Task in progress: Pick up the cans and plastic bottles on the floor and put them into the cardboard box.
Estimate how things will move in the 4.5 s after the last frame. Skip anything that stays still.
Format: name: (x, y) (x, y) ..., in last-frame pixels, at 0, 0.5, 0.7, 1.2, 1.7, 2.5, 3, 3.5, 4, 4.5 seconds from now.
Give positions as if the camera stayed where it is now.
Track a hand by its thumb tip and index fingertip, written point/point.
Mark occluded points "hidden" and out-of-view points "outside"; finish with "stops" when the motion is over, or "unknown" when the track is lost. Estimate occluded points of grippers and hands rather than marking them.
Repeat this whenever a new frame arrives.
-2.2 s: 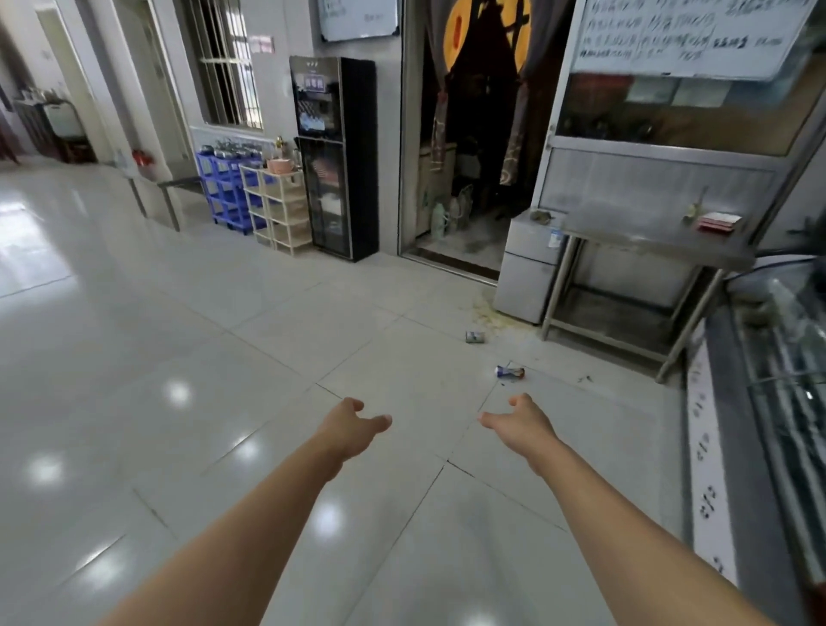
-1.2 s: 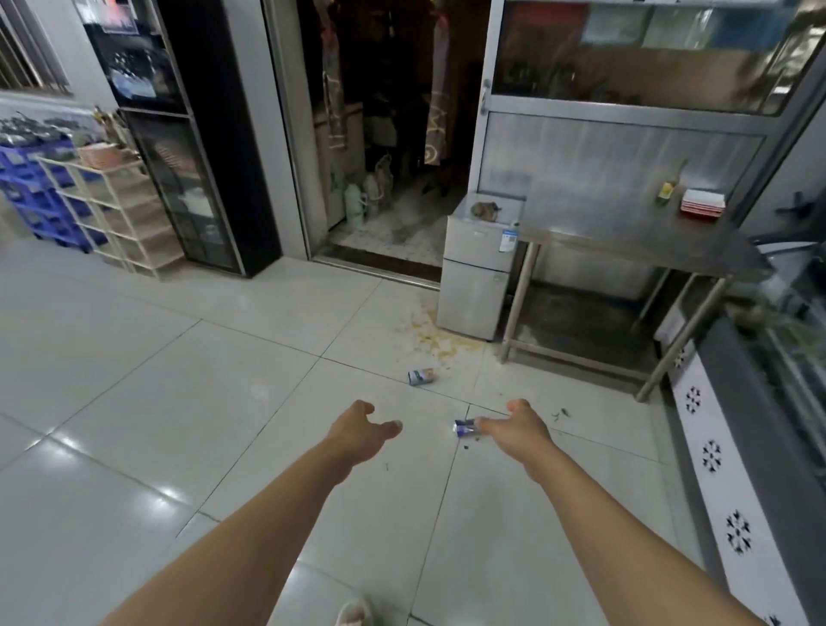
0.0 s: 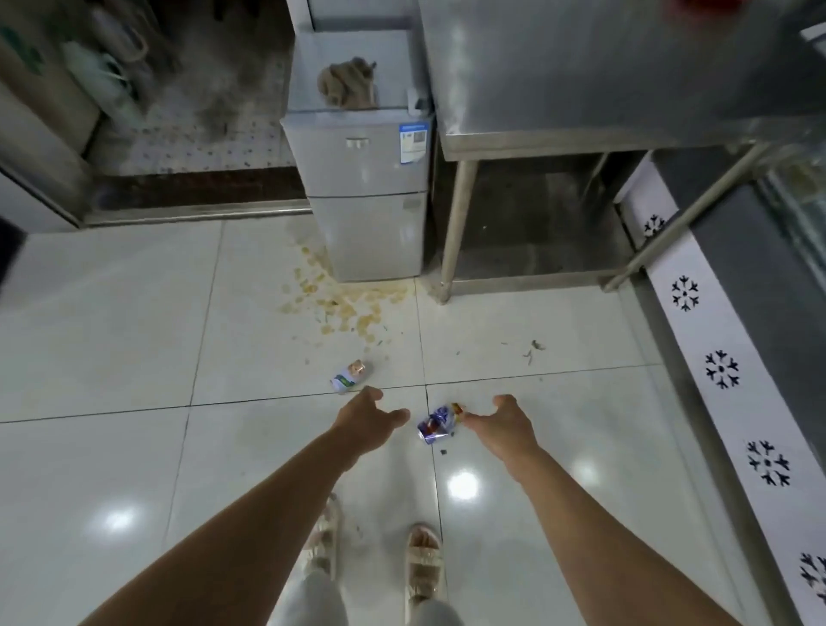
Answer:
crushed blue beer can: (440, 422) (440, 422) (440, 422) (440, 422) (439, 421) (387, 382) (387, 373) (399, 325) (464, 296) (547, 332)
white and green food can: (350, 376) (350, 376) (350, 376) (350, 376) (350, 376) (354, 375) (348, 374) (341, 313) (374, 271) (430, 268)
left hand: (408, 407)/(383, 393) (398, 381)/(388, 371) (403, 387)/(394, 376) (413, 406)/(408, 396) (398, 406)/(393, 397) (348, 390)/(338, 372) (348, 378)/(337, 363) (336, 320)/(327, 297) (368, 278)/(363, 238) (425, 273)/(436, 220)
right hand: (463, 413)/(491, 403) (427, 404)/(453, 408) (430, 410)/(454, 418) (433, 427)/(451, 435) (436, 420)/(441, 431) (383, 385)/(390, 386) (384, 375)/(391, 378) (395, 324)/(402, 333) (459, 298)/(469, 304) (538, 341)/(552, 349)

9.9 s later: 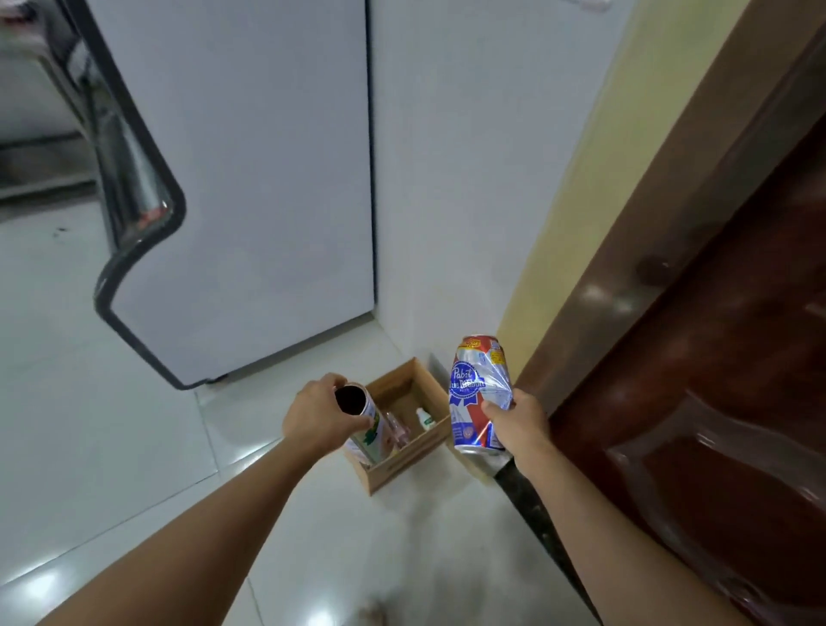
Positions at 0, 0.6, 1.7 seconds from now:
crushed blue beer can: (480, 394) (437, 354) (414, 412)
white and green food can: (364, 423) (369, 373) (398, 430)
left hand: (369, 418)/(348, 384) (373, 370)/(352, 355) (398, 417)/(385, 414)
right hand: (481, 401)/(493, 395) (437, 352)/(448, 353) (416, 417)/(417, 410)

